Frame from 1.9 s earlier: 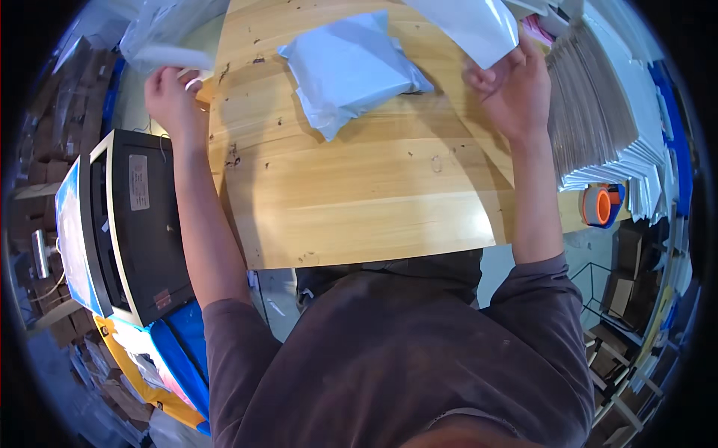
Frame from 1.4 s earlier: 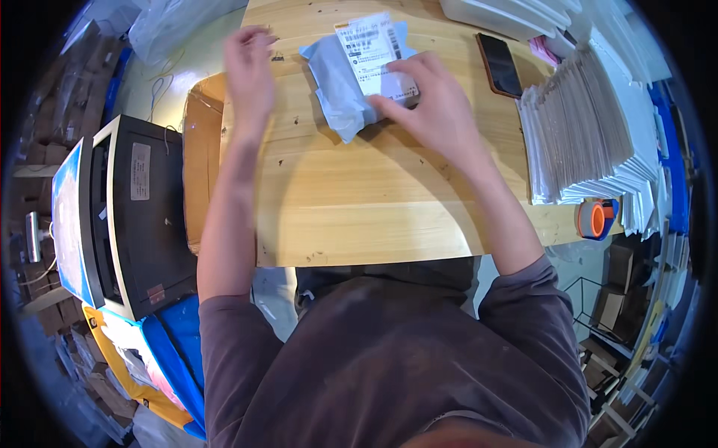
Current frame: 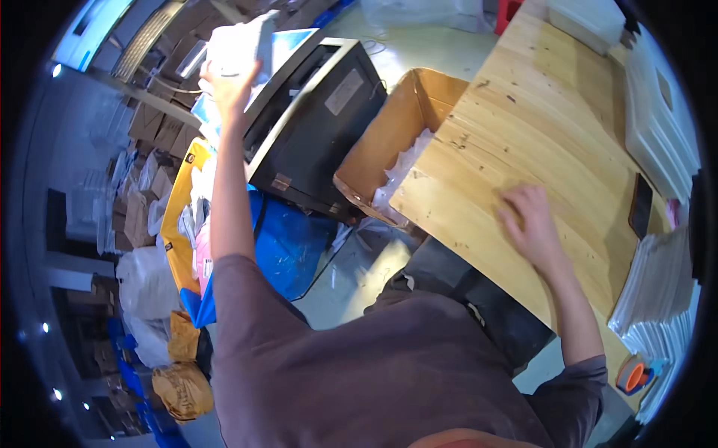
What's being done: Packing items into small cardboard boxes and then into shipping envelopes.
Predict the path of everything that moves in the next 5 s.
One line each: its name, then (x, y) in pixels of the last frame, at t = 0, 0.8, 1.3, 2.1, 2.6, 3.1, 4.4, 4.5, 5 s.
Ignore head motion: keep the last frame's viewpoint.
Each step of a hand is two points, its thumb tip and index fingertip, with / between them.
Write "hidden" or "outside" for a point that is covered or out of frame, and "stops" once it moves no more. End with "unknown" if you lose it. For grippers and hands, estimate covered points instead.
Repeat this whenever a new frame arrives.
light blue mailer parcel: (240, 49) (223, 93) (180, 134) hidden hidden hidden hidden hidden hidden
white plastic tray: (668, 106) (668, 106) (668, 106) (668, 106) (668, 106) hidden hidden hidden (587, 137)
small brown cardboard box: hidden hidden hidden (660, 77) (660, 77) (658, 75) hidden hidden (587, 53)
left hand: (262, 66)/(209, 67) (214, 107)/(209, 108) (170, 163)/(162, 165) (367, 143)/(367, 128) (516, 104)/(519, 95) (518, 108)/(522, 102) (521, 106)/(522, 95) (520, 96)/(515, 78) (547, 129)/(534, 77)
right hand: (505, 211)/(504, 196) (372, 141)/(357, 127) (367, 142)/(351, 131) (414, 199)/(408, 189) (673, 136)/(667, 128) unknown

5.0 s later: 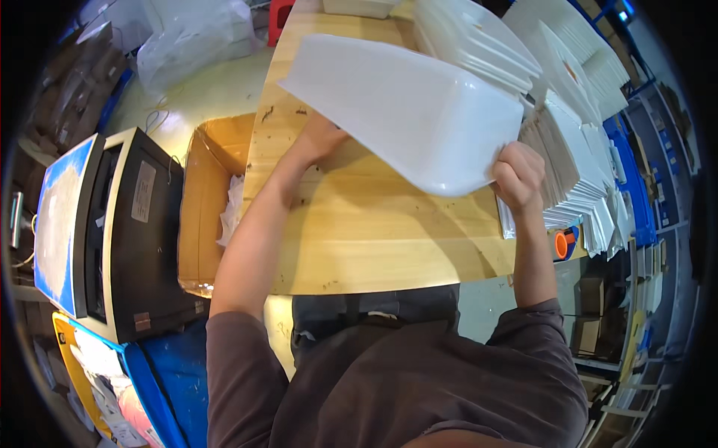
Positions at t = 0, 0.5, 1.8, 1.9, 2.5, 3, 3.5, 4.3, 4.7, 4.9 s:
white plastic tray: (409, 112) (519, 36) hidden hidden hidden hidden hidden hidden hidden hidden
small brown cardboard box: (390, 30) (351, 91) (390, 125) (395, 126) (389, 111) (398, 135) (397, 136) (377, 108) (403, 124) (396, 131)
white shipping label: hidden (339, 61) (320, 83) stops
left hand: (362, 122)/(332, 77) (362, 121)/(324, 74) (366, 146)/(380, 113) (369, 149)/(386, 118) (379, 134)/(357, 105) (393, 154)/(386, 113) (386, 151)/(381, 116) (357, 130)/(353, 101) (377, 139)/(367, 114) (382, 141)/(377, 100)
right hand: (490, 152)/(503, 169) (570, 74)/(574, 81) (403, 140)/(411, 108) (407, 146)/(415, 115) (391, 164)/(396, 123) (394, 158)/(406, 112) (386, 157)/(404, 108) (413, 130)/(422, 105) (404, 137)/(421, 103) (404, 140)/(411, 111)

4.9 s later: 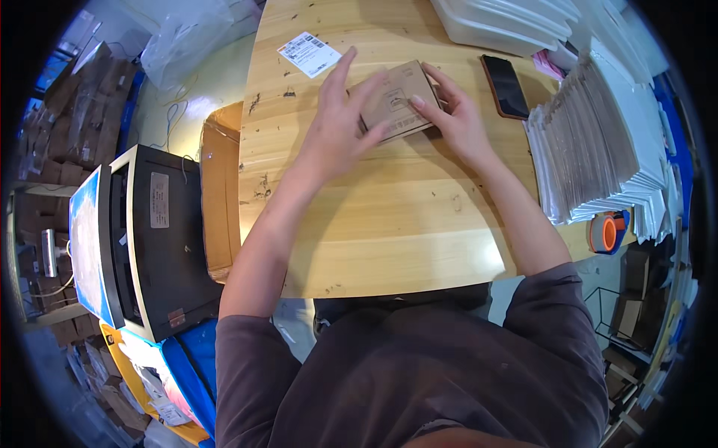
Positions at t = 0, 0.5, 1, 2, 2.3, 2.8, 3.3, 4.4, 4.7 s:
small brown cardboard box: (395, 102) (389, 105) (384, 102) (396, 130) (399, 130) (399, 131) (392, 129) (400, 143) (398, 145)
gray slotted plastic part: hidden (394, 113) (402, 115) (415, 136) (421, 122) (434, 104) (408, 142) (424, 162) (425, 178)
left hand: (382, 115)/(366, 66) (356, 98)/(355, 64) (330, 89)/(328, 55) (389, 173)/(379, 81) (380, 163)/(379, 77) (380, 161)/(378, 75) (392, 169)/(378, 75) (410, 188)/(412, 100) (403, 183)/(410, 103)
right hand: (414, 108)/(420, 70) (424, 94)/(417, 67) (435, 82)/(418, 70) (419, 127)/(415, 106) (429, 98)/(421, 95) (451, 78)/(444, 72) (415, 117)/(409, 109) (422, 98)/(412, 87) (421, 98)/(409, 90)

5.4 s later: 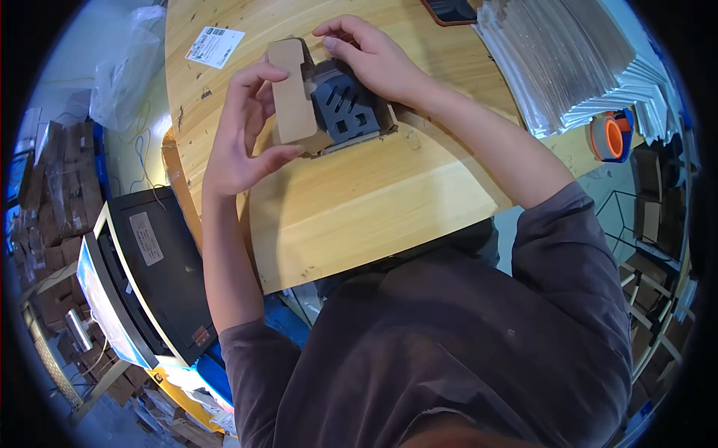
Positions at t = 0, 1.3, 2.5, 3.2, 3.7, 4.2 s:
small brown cardboard box: (325, 101) (334, 105) (316, 11) stops
left hand: (306, 158)/(285, 69) (337, 142)/(341, 78) (255, 84)/(242, 62) (249, 91)/(241, 70) (251, 90)/(243, 68) (256, 89)/(247, 68)
right hand: (330, 44)/(320, 38) (337, 20)/(324, 20) (353, 52)/outside (627, 64)/(628, 64) (592, 76)/(591, 71) (583, 51)/(578, 43)

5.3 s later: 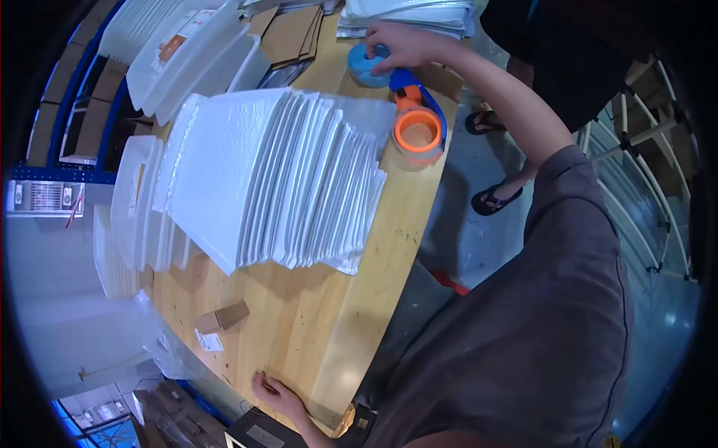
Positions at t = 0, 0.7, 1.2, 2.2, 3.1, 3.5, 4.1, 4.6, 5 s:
small brown cardboard box: (222, 318) (222, 318) (222, 318) (222, 318) (222, 318) (217, 320) (233, 298) (277, 341) (260, 323)
light blue tape roll: (369, 64) (363, 40) (363, 40) hidden hidden hidden hidden hidden hidden
light blue poly mailer bag: (283, 76) (269, 89) (272, 87) (280, 67) (277, 347) (294, 361) (250, 354) (239, 365) (229, 381)
left hand: (271, 381)/(263, 373) (315, 364)/(298, 352) (315, 363)/(298, 350) (317, 358)/(298, 346) (260, 373)/(240, 363) (289, 347)/(267, 337) (282, 364)/(265, 359) (246, 360)/(245, 358) (240, 362)/(236, 364)
right hand: (376, 62)/(372, 50) (273, 82)/(279, 76) (270, 71)/(272, 70) (267, 46)/(268, 43) (341, 367)/(339, 358) (223, 322)/(196, 310) (225, 295)/(226, 295) (260, 345)/(243, 326) (257, 342)/(245, 306)

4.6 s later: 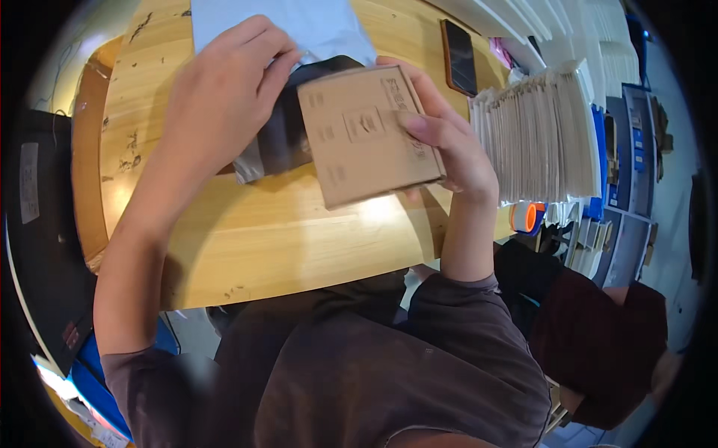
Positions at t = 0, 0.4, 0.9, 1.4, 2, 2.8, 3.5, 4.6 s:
small brown cardboard box: (370, 134) (363, 86) hidden hidden hidden hidden hidden hidden
light blue poly mailer bag: (280, 50) (263, 31) outside (428, 68) (372, 137) (360, 254) (339, 235) (351, 158)
left hand: (284, 62)/(283, 59) (317, 59)/(320, 51) (346, 109)/(379, 100) (379, 209)/(430, 196) (316, 239)/(294, 192) (301, 304)/(269, 264) (279, 249)/(311, 223) (353, 187)/(370, 129)
right hand: (406, 123)/(381, 65) (355, 93)/(392, 64) (360, 79)/(357, 59) (431, 83)/(401, 57) (365, 130)/(364, 97) (360, 302)/(355, 292) (407, 244)/(403, 235) (385, 165)/(396, 126)

